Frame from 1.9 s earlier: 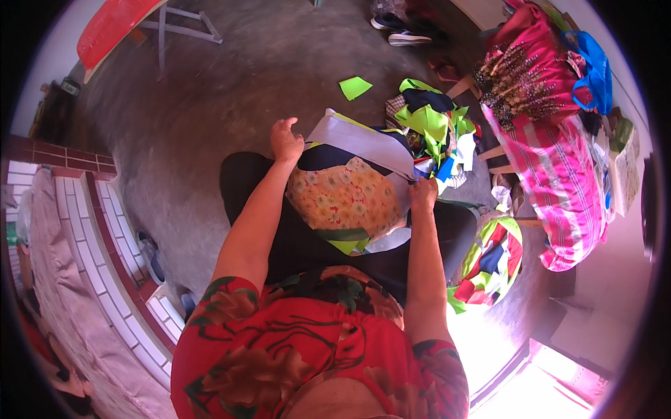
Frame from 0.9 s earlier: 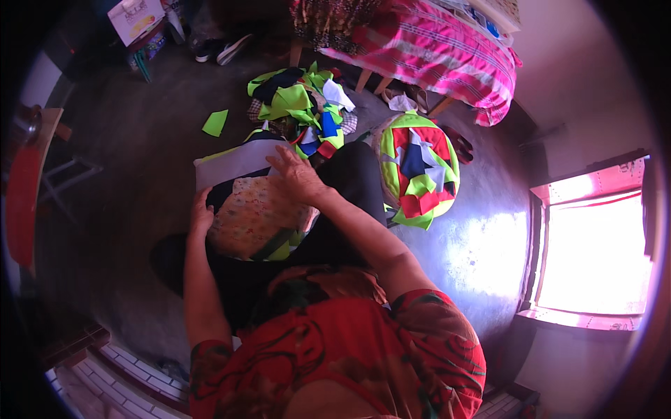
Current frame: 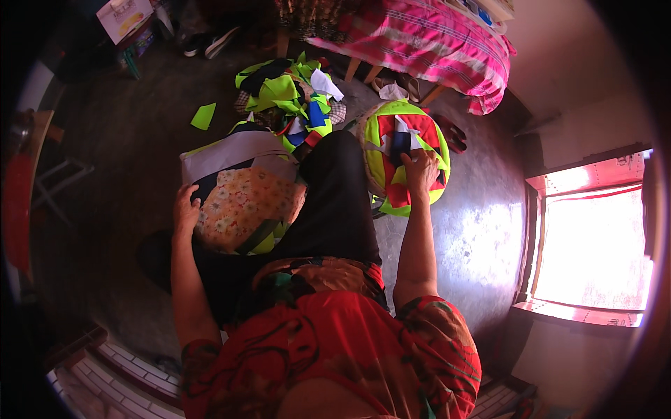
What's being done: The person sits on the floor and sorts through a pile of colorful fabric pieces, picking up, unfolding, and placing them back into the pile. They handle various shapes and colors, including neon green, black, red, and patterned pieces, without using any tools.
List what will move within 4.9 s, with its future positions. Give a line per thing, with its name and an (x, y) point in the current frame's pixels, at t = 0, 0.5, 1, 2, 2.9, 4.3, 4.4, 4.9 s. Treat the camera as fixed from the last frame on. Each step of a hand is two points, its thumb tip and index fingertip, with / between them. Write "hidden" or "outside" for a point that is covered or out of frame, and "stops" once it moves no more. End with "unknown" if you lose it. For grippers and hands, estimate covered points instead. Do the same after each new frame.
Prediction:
small navy fabric scrap: (399, 147) (437, 139) (423, 141) (240, 138) stops
bunch of neon green and dark fabric scraps: (273, 84) (273, 84) (273, 84) (273, 84) (269, 88) (288, 53) (289, 50) (356, 4)
left hand: (197, 200)/(196, 186) (200, 199)/(196, 185) (200, 196)/(195, 183) (243, 183)/(225, 165) (248, 197)/(233, 185) (246, 183)/(230, 166) (244, 181)/(228, 163) (241, 176)/(225, 160)
right hand: (403, 157)/(414, 154) (449, 137)/(455, 140) (421, 137)/(434, 132) (301, 112)/(297, 84) (291, 115)/(284, 84) (316, 37)/(313, 22) (317, 30)/(314, 16) outside

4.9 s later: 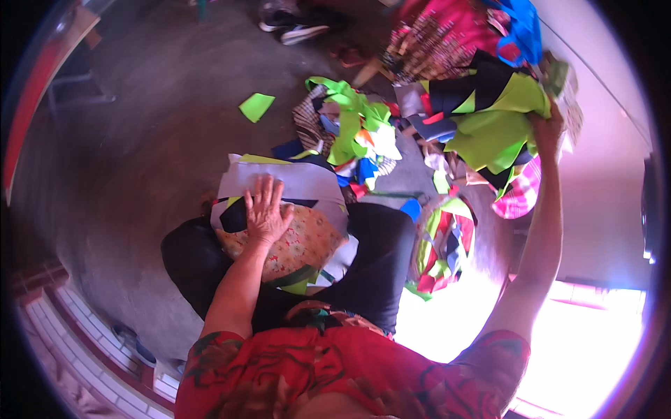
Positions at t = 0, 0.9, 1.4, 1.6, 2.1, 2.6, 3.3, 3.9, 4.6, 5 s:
bunch of neon green and dark fabric scraps: (491, 118) (441, 241) (439, 239) (439, 240) (446, 244) (442, 248) stops
neon green fabric piece: hidden hidden hidden hidden (459, 257) (464, 270) (483, 281) (444, 247) (300, 240) (256, 212)
left hand: (289, 206)/(278, 182) (282, 201)/(273, 179) (282, 202)/(273, 179) (281, 203)/(273, 180) (275, 200)/(270, 177) (268, 204)/(268, 182) (266, 203)/(265, 180) (281, 207)/(275, 187) (288, 241)/(285, 227) (240, 214)/(225, 198)
right hand: (530, 109)/(538, 90) (456, 265)/(462, 255) (456, 263)/(463, 254) (455, 264)/(463, 253) (450, 271)/(483, 256) (446, 279)/(485, 274) (487, 297)/(491, 284) (440, 253)/(460, 238) (322, 244)/(312, 230) (323, 245)/(318, 228)

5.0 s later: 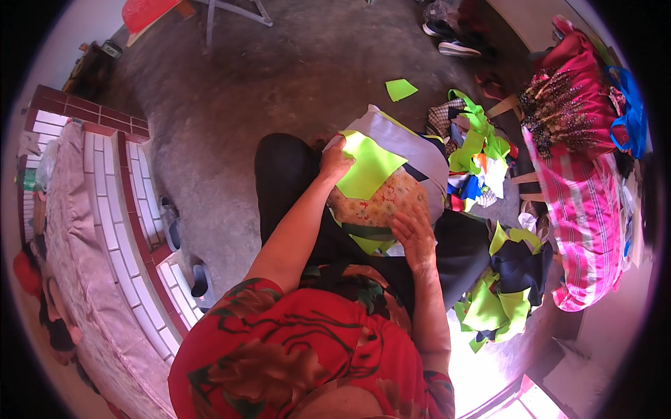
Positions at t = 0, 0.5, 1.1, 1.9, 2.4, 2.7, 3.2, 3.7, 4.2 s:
left hand: (354, 158)/(348, 138) (350, 155)/(344, 129) (350, 157)/(342, 132) (350, 156)/(343, 131) (348, 155)/(341, 131) (342, 153)/(336, 129) (371, 171)/(376, 147) stops
right hand: (414, 218)/(415, 206) (414, 219)/(413, 207) (414, 219)/(411, 207) (414, 219)/(410, 207) (414, 219)/(411, 207) (413, 220)/(410, 208) (409, 219)/(404, 205) (410, 216)/(405, 204) (519, 290)/(523, 279)

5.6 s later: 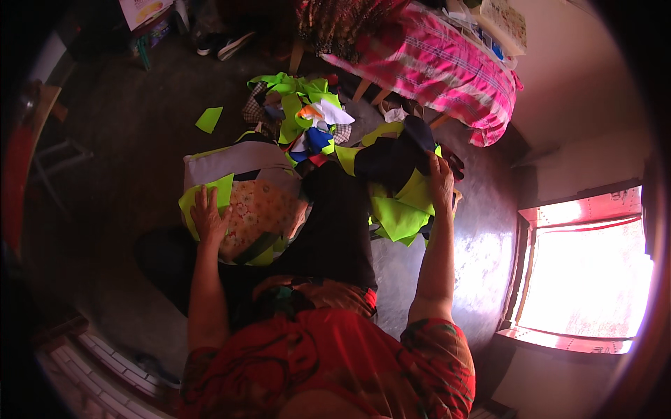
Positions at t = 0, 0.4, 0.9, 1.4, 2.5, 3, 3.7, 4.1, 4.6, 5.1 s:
long navy fabric piece: (418, 138) (420, 136) (423, 145) (434, 144) (377, 200) (396, 214) (397, 246) (358, 252) (328, 268) (179, 204)
left hand: (229, 209)/(214, 189) (231, 208)/(216, 188) (231, 208)/(217, 189) (231, 207)/(217, 187) (339, 234)/(339, 190) (353, 238)/(357, 226) (355, 281)/(350, 277) (303, 279)/(320, 250) (267, 266)/(279, 270) (82, 232)/(95, 203)
right hand: (430, 157)/(430, 153) (426, 155)/(430, 150) (431, 155)/(436, 151) (458, 147)/(461, 145) (385, 214)/(390, 208) (396, 232)/(432, 221) (413, 213)/(442, 212) (415, 211)/(446, 211) (424, 202)/(436, 187) (423, 204)/(427, 182)

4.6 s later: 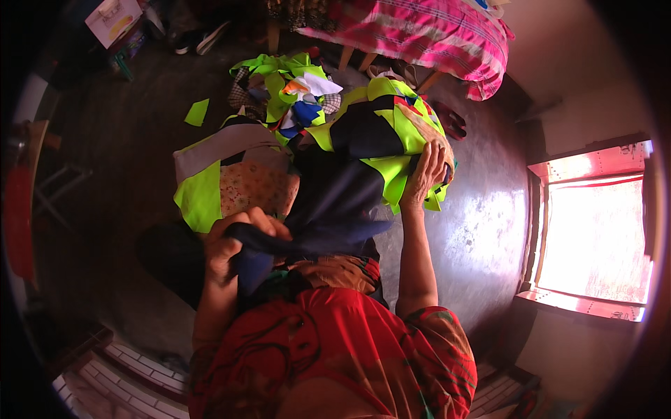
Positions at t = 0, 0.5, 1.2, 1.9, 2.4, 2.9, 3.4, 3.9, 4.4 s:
long navy fabric piece: (304, 239) (159, 199) (131, 174) (149, 183) (220, 188) (240, 173) (246, 166) (214, 171) (221, 167)
left hand: (231, 242)/(252, 246) (79, 241)/(87, 214) (97, 211)/(109, 175) (110, 238)/(107, 208) (183, 234)/(177, 222) (224, 202)/(214, 179) (227, 196)/(222, 185) (199, 197)/(186, 196) (211, 215)/(202, 206)
right hand: (417, 159)/(427, 142) (418, 163)/(417, 138) (367, 189)/(373, 148) (244, 120)/(241, 111) (285, 138)/(272, 127) (287, 139)/(271, 126) (287, 132)/(270, 123) (281, 125)/(277, 116) (288, 127)/(279, 120)

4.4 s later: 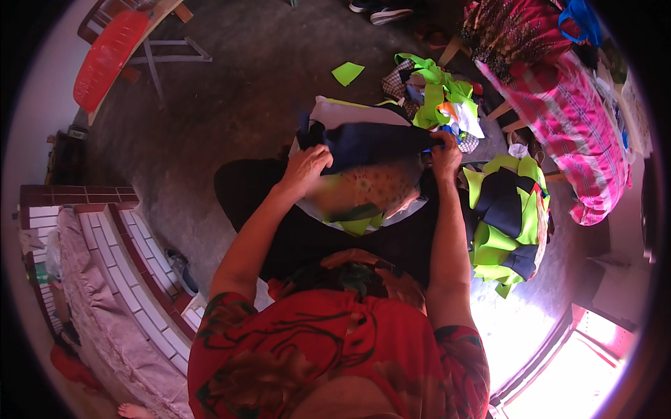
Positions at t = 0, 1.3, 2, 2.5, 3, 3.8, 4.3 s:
long navy fabric piece: (369, 142) (355, 164) (365, 161) (373, 156) stops
orange patterned fabric strip: (542, 225) (542, 225) (542, 225) (542, 225) (542, 225) (547, 223) (559, 240)
left hand: (325, 176)/(324, 163) (325, 215)/(333, 207) (352, 190)/(353, 164) (352, 206)/(353, 155) unknown
right hand: (438, 146)/(435, 135) (423, 144)/(424, 134) (384, 173)/(400, 132) (377, 182)/(402, 139) (374, 176)/(396, 135) (533, 228)/(551, 227) (566, 239)/(562, 233)

